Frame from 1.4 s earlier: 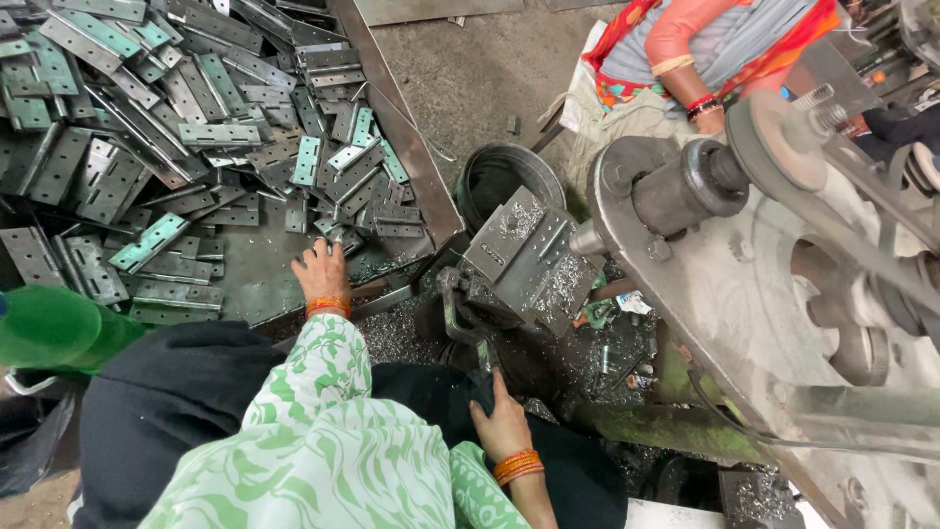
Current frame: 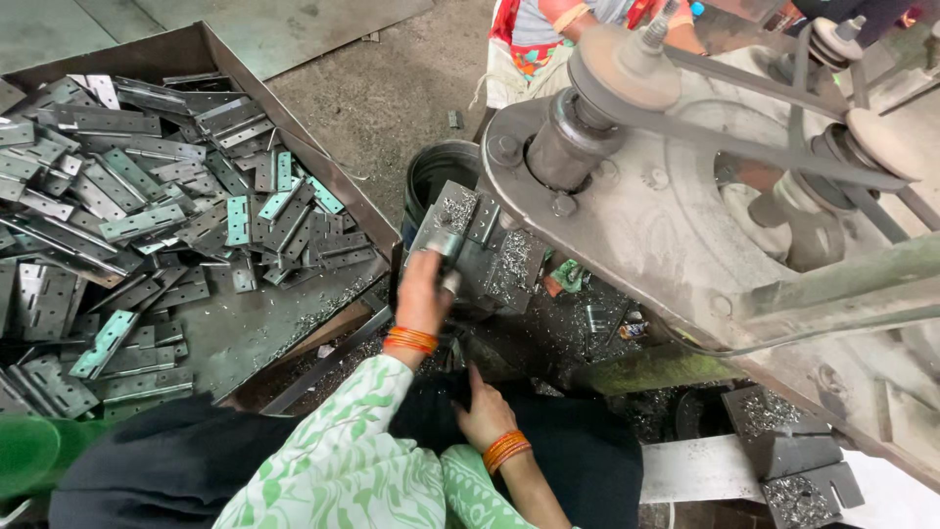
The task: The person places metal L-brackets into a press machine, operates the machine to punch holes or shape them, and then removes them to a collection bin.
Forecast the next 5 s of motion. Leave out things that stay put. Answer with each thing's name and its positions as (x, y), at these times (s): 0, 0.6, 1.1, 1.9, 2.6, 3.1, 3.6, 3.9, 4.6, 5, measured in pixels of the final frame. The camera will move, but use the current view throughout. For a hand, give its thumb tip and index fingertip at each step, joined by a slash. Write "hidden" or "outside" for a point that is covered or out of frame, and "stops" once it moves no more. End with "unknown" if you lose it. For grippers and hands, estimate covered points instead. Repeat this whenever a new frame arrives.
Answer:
steel hinge: (461, 257) (477, 253) (475, 247) (476, 246) (479, 235) (482, 230) (482, 230) (484, 227) (485, 236) (474, 281)
machine lever with black grip: (461, 382) (460, 383) (457, 389) (462, 372) (462, 382) (458, 388) (449, 399) (458, 386) (463, 365) (463, 378)
left hand: (452, 283)/(438, 244) (464, 294)/(460, 285) (463, 289)/(464, 277) (463, 293)/(462, 285) (463, 280)/(466, 272) (466, 269)/(467, 261) (473, 265)/(471, 259) (474, 262)/(474, 254) (471, 272)/(467, 259) (447, 323)/(450, 303)

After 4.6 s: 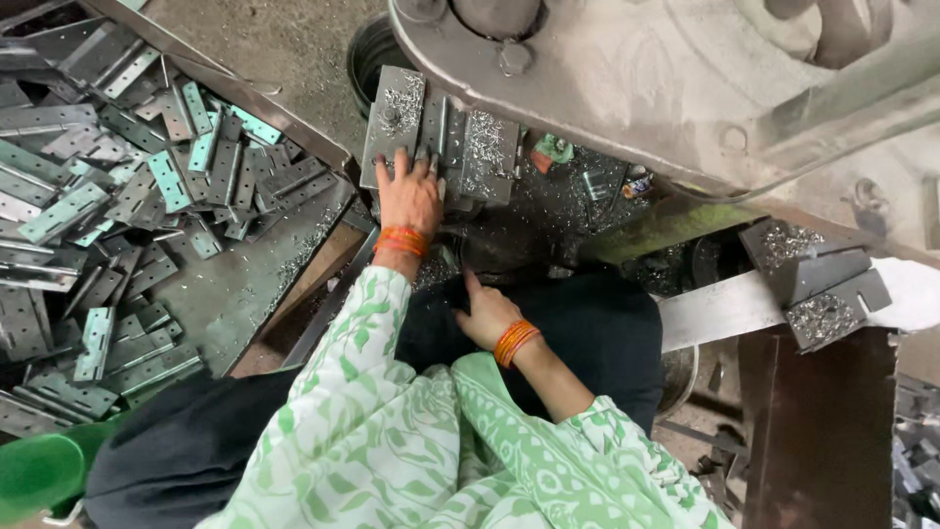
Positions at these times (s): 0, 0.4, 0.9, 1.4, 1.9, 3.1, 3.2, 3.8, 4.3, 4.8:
steel hinge: (442, 140) (442, 197) (454, 215) (440, 187) (442, 167) (439, 149) (438, 147) (432, 137) (436, 133) hidden
machine lever with black grip: (457, 289) (459, 304) (464, 286) (464, 286) (460, 302) (453, 324) (456, 323) (454, 322) (453, 337) (460, 305)
left hand: (440, 186)/(432, 171) (427, 250)/(426, 227) (419, 221)/(416, 200) (406, 214)/(408, 173) (437, 206)/(433, 194) (437, 198)/(430, 181) (436, 199)/(430, 182) (434, 195)/(431, 175) (436, 183)/(432, 170) (336, 211)/(320, 185)
right hand: (458, 317)/(472, 267) (457, 330)/(472, 277) (474, 249)/(488, 211) (462, 222)/(453, 201) (461, 333)/(476, 280) (454, 346)/(467, 297) (455, 342)/(468, 290) (455, 348)/(467, 300) (452, 359)/(463, 310) (458, 325)/(466, 279)

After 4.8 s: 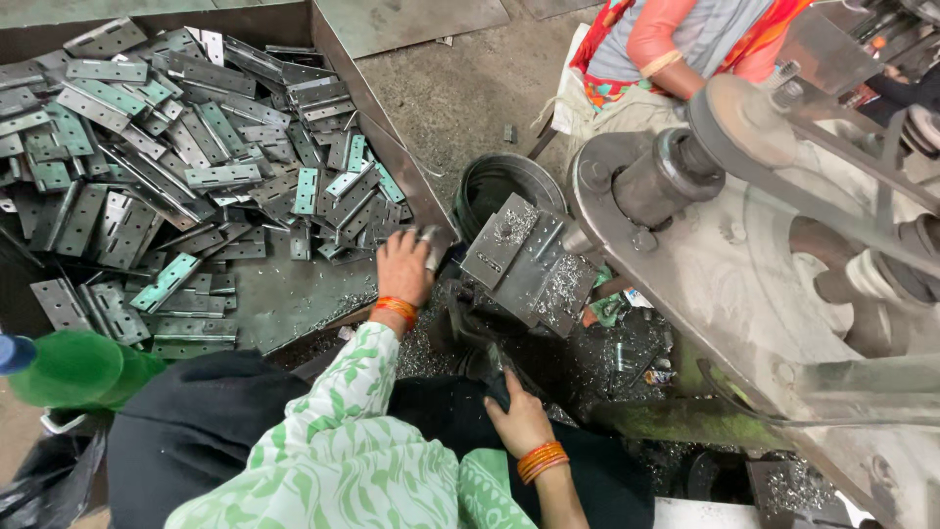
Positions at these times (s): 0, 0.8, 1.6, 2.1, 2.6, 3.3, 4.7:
steel hinge: (385, 235) (399, 247) (523, 283) (514, 286) (518, 265) (532, 252) (539, 245)
machine lever with black grip: (496, 386) (496, 384) (493, 382) (492, 383) (487, 386) (479, 408) (471, 414)
left hand: (431, 262)/(430, 238) (385, 268)/(391, 247) (512, 331)/(534, 309) (502, 331)/(507, 309) (507, 296)/(505, 284) (513, 287)/(517, 272) (518, 280)/(523, 265)
right hand: (486, 403)/(508, 367) (487, 401)/(507, 364) (487, 402)/(503, 368) (486, 400)/(503, 365) (479, 407)/(500, 371) (471, 425)/(500, 383) (456, 433)/(487, 392)

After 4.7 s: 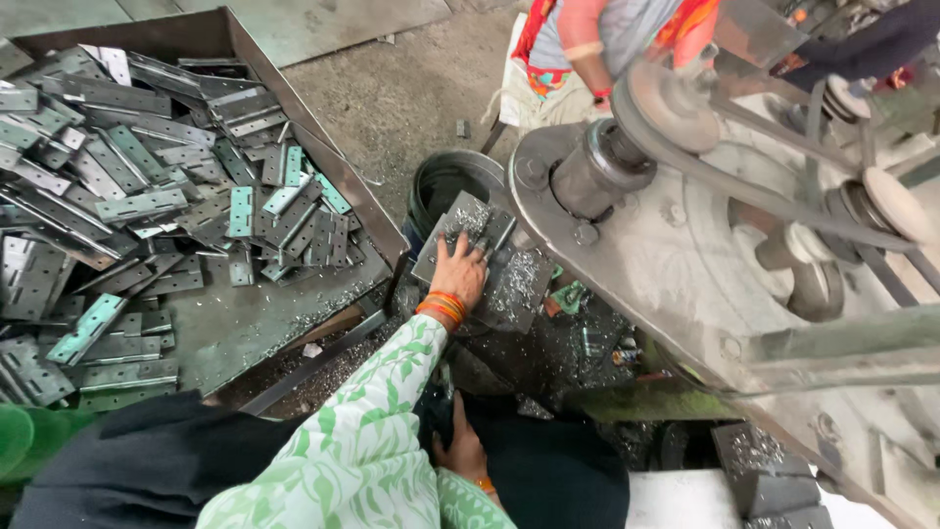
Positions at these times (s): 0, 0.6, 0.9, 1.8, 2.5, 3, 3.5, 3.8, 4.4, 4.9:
steel hinge: (496, 235) (476, 279) (471, 282) (463, 286) (476, 268) (478, 262) (483, 256) (488, 251) (491, 238) (489, 228)
machine lever with black grip: (442, 414) (458, 385) (455, 383) (454, 390) (446, 409) (449, 400) (455, 397) (444, 411) stops
left hand: (477, 274)/(481, 258) (450, 324)/(454, 308) (448, 314)/(452, 299) (440, 287)/(444, 255) (460, 296)/(460, 283) (462, 296)/(460, 285) (466, 286)/(469, 273) (471, 282)/(472, 270) (473, 275)/(473, 265) (472, 268)/(473, 257)
right hand: (429, 436)/(457, 390) (449, 408)/(474, 365) (448, 404)/(474, 361) (490, 319)/(496, 304) (433, 430)/(464, 383) (440, 421)/(467, 376) (445, 418)/(470, 377) (429, 429)/(457, 387) stops

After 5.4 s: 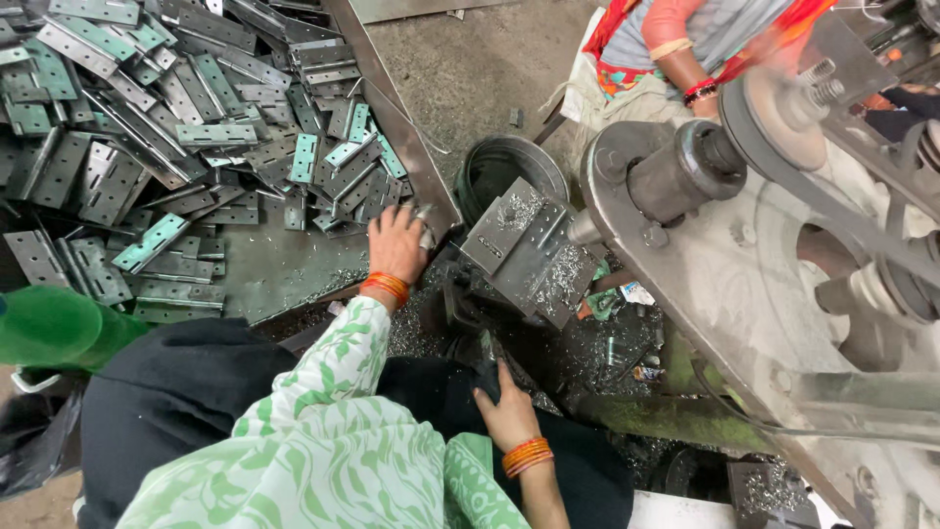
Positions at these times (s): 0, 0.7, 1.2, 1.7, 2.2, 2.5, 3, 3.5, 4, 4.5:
steel hinge: hidden hidden (356, 212) (344, 204) (531, 272) (531, 262) (541, 249) (544, 239) stops
steel hinge: (352, 184) (352, 184) (320, 219) (284, 273) stops
machine lever with black grip: (488, 381) (492, 376) (490, 377) (489, 377) (488, 378) (487, 378) (479, 386) (485, 382) (470, 398) (462, 400)
left hand: (423, 243)/(422, 217) (396, 209)/(398, 197) (371, 241)/(374, 234) (358, 236)/(365, 232) (513, 315)/(523, 307) (502, 307)/(511, 290) (508, 292)/(509, 282) (510, 284)/(512, 274) (510, 276)/(514, 267) (510, 275)/(517, 264)
right hand: (477, 393)/(502, 359) (482, 393)/(506, 358) (481, 393)/(504, 357) (481, 394)/(506, 358) (482, 394)/(504, 361) (480, 395)/(503, 360) (469, 408)/(498, 369) (473, 405)/(502, 368) (459, 417)/(491, 376) (451, 420)/(484, 381)

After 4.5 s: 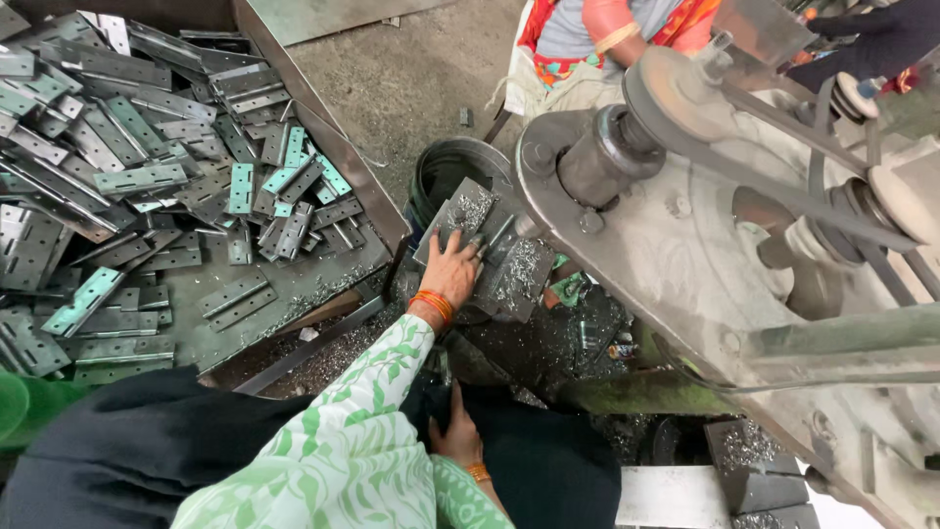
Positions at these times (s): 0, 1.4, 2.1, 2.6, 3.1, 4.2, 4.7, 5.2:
steel hinge: (495, 235) (475, 283) (502, 295) (490, 279) (487, 260) (492, 256) (491, 246) (497, 248)
machine lever with black grip: (441, 406) (456, 391) (468, 411) (468, 411) (446, 410) (460, 393) (456, 395) (447, 409)
left hand: (472, 274)/(478, 262) (450, 319)/(455, 301) (464, 301)/(468, 286) (472, 310)/(472, 292) (473, 292)/(473, 281) (470, 286)/(473, 275) (470, 279)/(474, 269) (471, 276)/(479, 264)
right hand: (433, 427)/(461, 384) (446, 409)/(473, 368) (514, 325)/(524, 309) (487, 335)/(489, 310) (433, 431)/(466, 383) (449, 417)/(475, 377) (446, 414)/(471, 374) (433, 424)/(461, 384)

